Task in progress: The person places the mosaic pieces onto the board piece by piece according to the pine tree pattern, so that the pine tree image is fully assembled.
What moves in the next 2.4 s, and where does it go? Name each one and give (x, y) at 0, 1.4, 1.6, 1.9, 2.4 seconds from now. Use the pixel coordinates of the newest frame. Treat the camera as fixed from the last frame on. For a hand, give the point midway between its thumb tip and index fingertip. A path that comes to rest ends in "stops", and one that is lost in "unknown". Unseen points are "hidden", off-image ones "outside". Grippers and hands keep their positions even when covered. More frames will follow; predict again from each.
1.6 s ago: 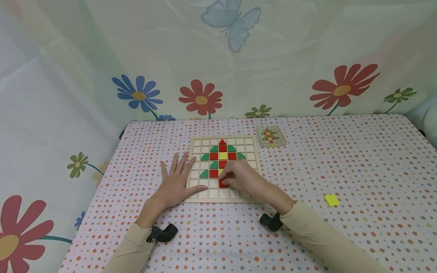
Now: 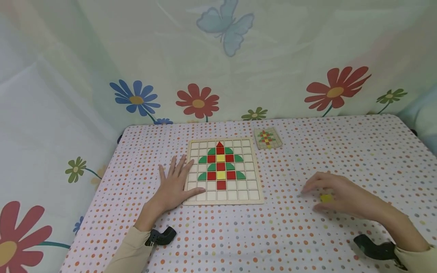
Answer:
yellow square mosaic tile: (326, 199) (269, 183) (246, 183) (222, 192) hidden
right hand: (315, 202) (276, 186) (255, 184) (231, 191) unknown

